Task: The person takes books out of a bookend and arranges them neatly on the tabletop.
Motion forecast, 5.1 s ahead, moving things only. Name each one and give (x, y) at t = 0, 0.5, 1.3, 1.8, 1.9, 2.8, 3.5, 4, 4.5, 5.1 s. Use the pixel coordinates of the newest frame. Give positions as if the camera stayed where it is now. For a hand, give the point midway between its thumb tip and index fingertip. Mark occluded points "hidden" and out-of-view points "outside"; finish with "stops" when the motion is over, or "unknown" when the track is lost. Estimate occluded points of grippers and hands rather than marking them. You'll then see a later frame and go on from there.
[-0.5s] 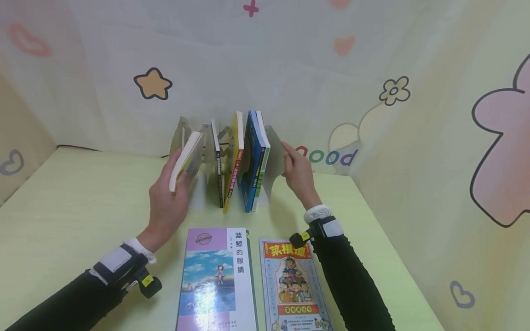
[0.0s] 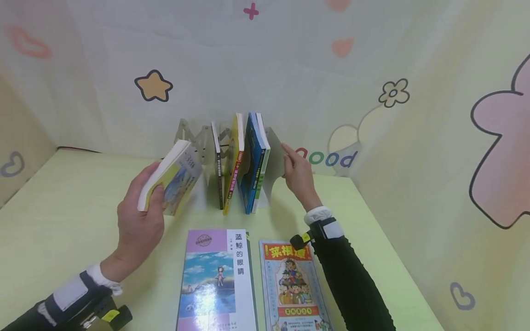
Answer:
yellow and white storybook with wheel picture: (174, 178) (140, 176) (162, 200) (203, 228) (208, 229) (244, 244) (254, 252) (255, 253) (267, 250) (290, 240)
left hand: (172, 176) (125, 170) (136, 172) (182, 183) (188, 184) (228, 191) (240, 195) (242, 198) (220, 189) (175, 158)
right hand: (285, 150) (285, 152) (285, 151) (285, 152) (286, 154) (286, 196) (270, 219) (268, 225) (281, 221) (304, 217)

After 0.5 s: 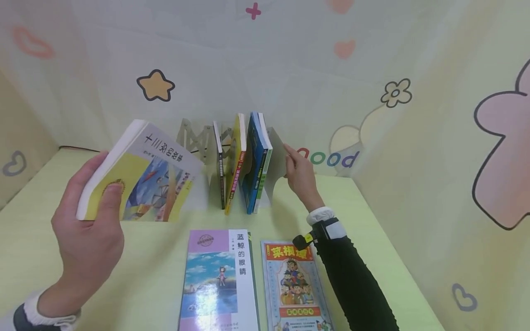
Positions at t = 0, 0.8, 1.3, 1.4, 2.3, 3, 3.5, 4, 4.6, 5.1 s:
yellow and white storybook with wheel picture: (142, 177) (164, 200) (205, 228) (210, 229) (245, 244) (256, 252) (257, 254) (268, 250) (291, 240) (311, 223)
left hand: (128, 170) (138, 172) (184, 183) (190, 184) (230, 191) (242, 196) (244, 198) (221, 189) (177, 158) (185, 142)
right hand: (287, 152) (287, 151) (287, 152) (288, 154) (287, 196) (272, 219) (270, 225) (282, 222) (306, 218) (329, 205)

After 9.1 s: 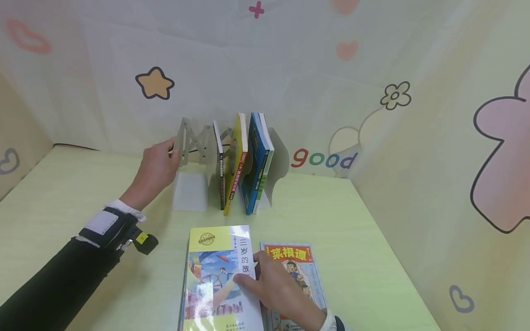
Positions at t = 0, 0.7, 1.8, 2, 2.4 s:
right hand: (247, 265) (256, 247) (278, 151) (270, 146) (262, 146)

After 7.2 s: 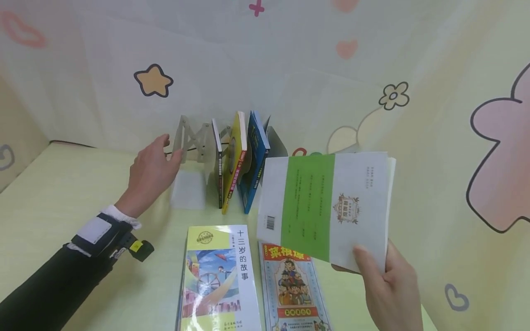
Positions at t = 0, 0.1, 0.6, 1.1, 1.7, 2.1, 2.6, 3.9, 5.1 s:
green and white book with lion cover: (325, 210) (324, 211) (291, 216) (257, 222) (219, 229) (213, 238) (202, 236) (172, 211) (103, 252)
left hand: (185, 145) (184, 145) (205, 162) (240, 221) (244, 243) (235, 245) (227, 245) (171, 210) (101, 212)
right hand: (351, 231) (352, 232) (331, 234) (296, 230) (263, 223) (258, 222) (254, 219) (293, 171) (286, 148)

